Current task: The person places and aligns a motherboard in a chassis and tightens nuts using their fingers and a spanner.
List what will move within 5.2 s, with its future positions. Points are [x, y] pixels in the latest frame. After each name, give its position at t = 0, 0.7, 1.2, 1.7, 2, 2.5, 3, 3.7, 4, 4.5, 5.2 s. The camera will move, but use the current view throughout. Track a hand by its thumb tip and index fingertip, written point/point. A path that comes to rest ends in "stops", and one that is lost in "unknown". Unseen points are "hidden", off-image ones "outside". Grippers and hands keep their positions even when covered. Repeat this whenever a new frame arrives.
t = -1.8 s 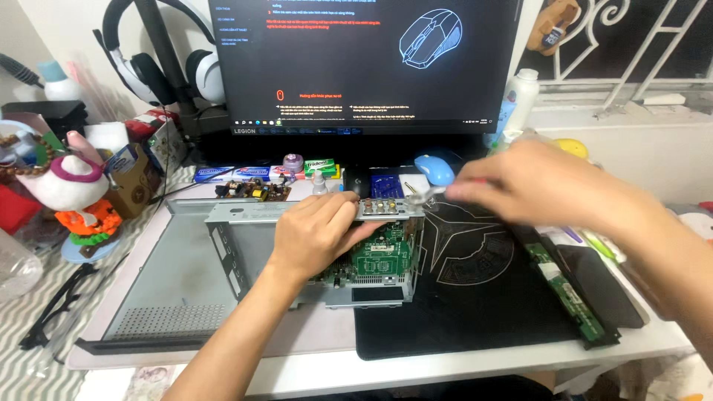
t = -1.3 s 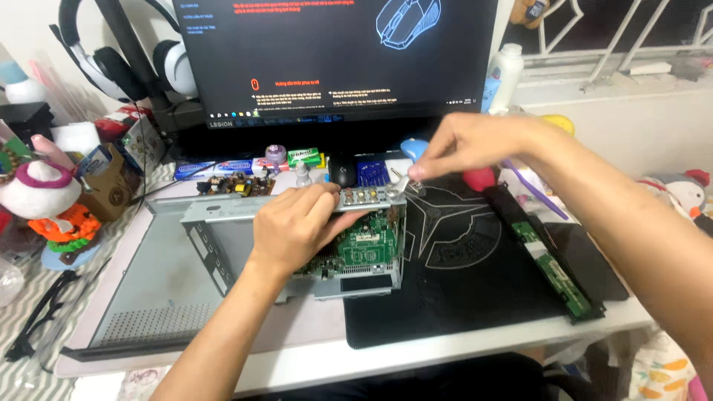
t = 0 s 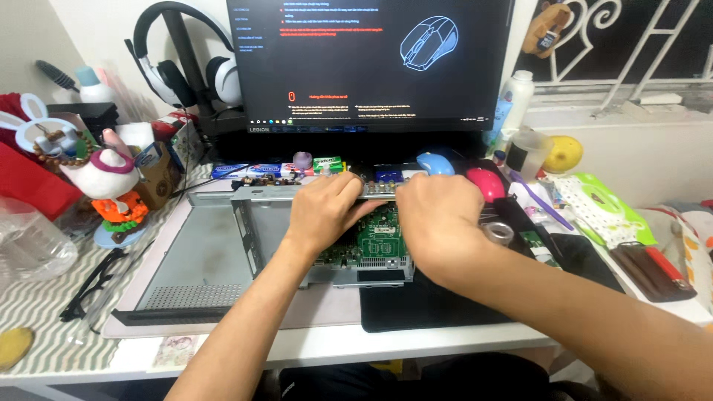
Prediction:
metal chassis with green motherboard: [323, 234] [322, 229] [321, 224] [322, 226] [322, 226] [321, 224] stops
silver ring spanner: [462, 219] [479, 157] [485, 162] [485, 176] [496, 184] [489, 182] [482, 174] [476, 146] [470, 159] [460, 160] [485, 170]
left hand: [379, 202]/[355, 199] [381, 198]/[347, 200] [385, 204]/[354, 194] [382, 196]/[367, 186] [382, 197]/[366, 184] stops
right hand: [429, 209]/[431, 215] [439, 154]/[444, 157] [437, 169]/[424, 164] [440, 177]/[442, 178] [443, 190]/[457, 189] [446, 192]/[447, 186] [443, 186]/[436, 176] [455, 158]/[441, 151] [442, 172]/[433, 170] [443, 179]/[432, 181] [461, 186]/[457, 188]

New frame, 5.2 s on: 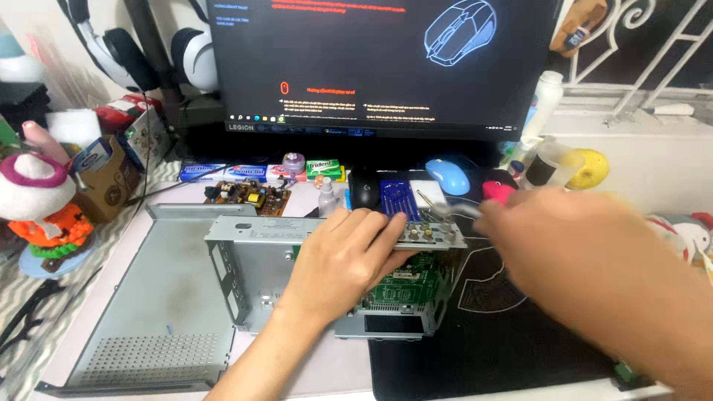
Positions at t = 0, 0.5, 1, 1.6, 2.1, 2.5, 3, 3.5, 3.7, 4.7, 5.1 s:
silver ring spanner: [557, 219] [513, 188] [511, 196] [564, 200] [524, 238] [495, 229] [493, 215] [586, 234] [573, 244] [559, 232] [539, 219]
right hand: [519, 237]/[512, 238] [492, 208]/[468, 199] [487, 219]/[463, 208] [503, 200]/[512, 205] [448, 243]/[451, 239] [453, 245]/[456, 239] [484, 227]/[459, 238] [512, 232]/[504, 215] [494, 244]/[487, 225] [513, 230]/[481, 216] [483, 231]/[474, 211]

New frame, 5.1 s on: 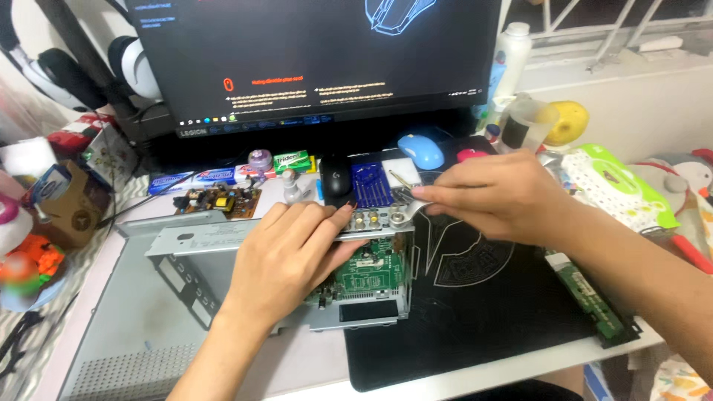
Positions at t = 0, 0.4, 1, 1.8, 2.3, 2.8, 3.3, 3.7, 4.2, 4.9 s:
silver ring spanner: [483, 189] [524, 194] [503, 185] [440, 159] [519, 219] [458, 162] [427, 165] [505, 224] [469, 129] [378, 168]
right hand: [432, 208]/[413, 190] [443, 196]/[437, 181] [430, 207]/[420, 189] [419, 196]/[400, 190] [416, 215]/[465, 231] [429, 194]/[421, 194] [411, 193]/[407, 199] [419, 215]/[450, 223] [437, 146]/[431, 140] [392, 186]/[370, 167]

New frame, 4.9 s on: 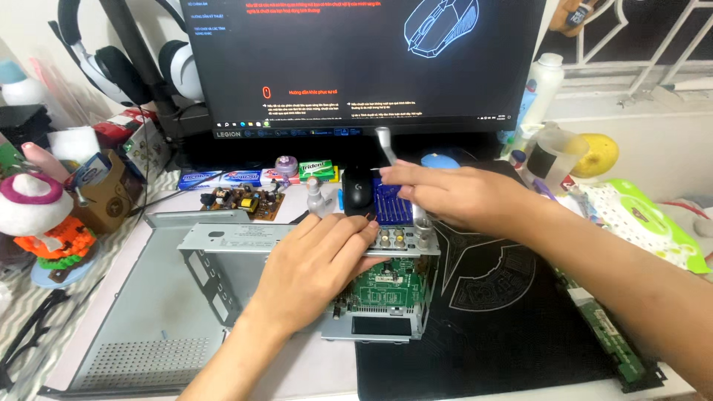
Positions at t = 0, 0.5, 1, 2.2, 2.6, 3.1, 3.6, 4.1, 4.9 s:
silver ring spanner: [404, 185] [406, 184] [492, 192] [402, 183] [406, 185] [459, 187] [494, 173] [472, 190] [468, 196]
right hand: [417, 204]/[397, 182] [418, 205]/[409, 199] [477, 202]/[442, 202] [418, 198]/[408, 198] [420, 203]/[406, 200] [446, 198]/[436, 202] [481, 192]/[454, 177] [424, 239]/[411, 234] [445, 224]/[421, 236]

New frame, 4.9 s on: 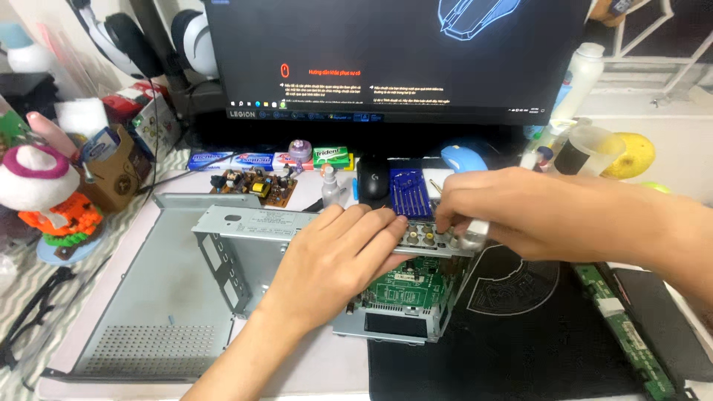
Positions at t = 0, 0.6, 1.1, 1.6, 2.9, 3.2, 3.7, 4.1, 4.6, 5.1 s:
silver ring spanner: [507, 195] [505, 193] [541, 202] [600, 221] [570, 231] [532, 207] [514, 199] [510, 206] [513, 201] [519, 205]
left hand: [413, 252]/[399, 223] [418, 252]/[402, 223] [421, 255]/[403, 226] [413, 252]/[401, 214] [397, 229]/[415, 220] [390, 230]/[417, 221] [393, 234]/[417, 220] [405, 237]/[416, 222] [405, 240]/[417, 221] [407, 243]/[417, 220]
right hand: [478, 224]/[450, 236] [506, 227]/[462, 246] [525, 242]/[458, 228] [555, 229]/[479, 203] [516, 235]/[459, 228] [494, 220]/[450, 223] [463, 252]/[455, 241] [512, 219]/[504, 227] [476, 245]/[465, 236] [513, 220]/[459, 238]

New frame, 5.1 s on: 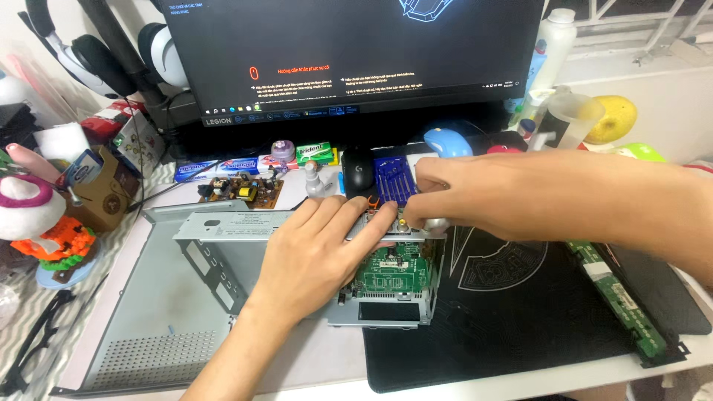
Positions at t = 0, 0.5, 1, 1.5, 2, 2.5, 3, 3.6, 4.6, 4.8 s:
metal chassis with green motherboard: [311, 268] [312, 268] [313, 267] [313, 268] [314, 267] [310, 269] [318, 267] [321, 282] [355, 309] [360, 311]
silver ring spanner: [488, 179] [487, 164] [481, 175] [482, 174] [483, 183] [497, 182] [559, 213] [520, 255] [483, 203] [503, 215]
small metal nut: hidden [427, 227] [427, 226] [427, 226] [426, 226] [425, 227] [424, 211] hidden hidden hidden
left hand: [381, 228]/[389, 205] [380, 228]/[389, 208] [381, 225]/[388, 209] [381, 226]/[389, 208] [375, 221]/[389, 208] [388, 238]/[387, 205] [382, 245]/[372, 202] [371, 195]/[350, 189] [369, 224]/[349, 242] [360, 224]/[344, 235]
right hand: [485, 194]/[433, 218] [438, 219]/[434, 212] [453, 222]/[453, 218] [450, 221]/[433, 219] [454, 223]/[436, 217] [440, 242]/[425, 202] [550, 147]/[527, 175] [512, 201]/[481, 205] [477, 207]/[487, 192] [502, 199]/[496, 188]

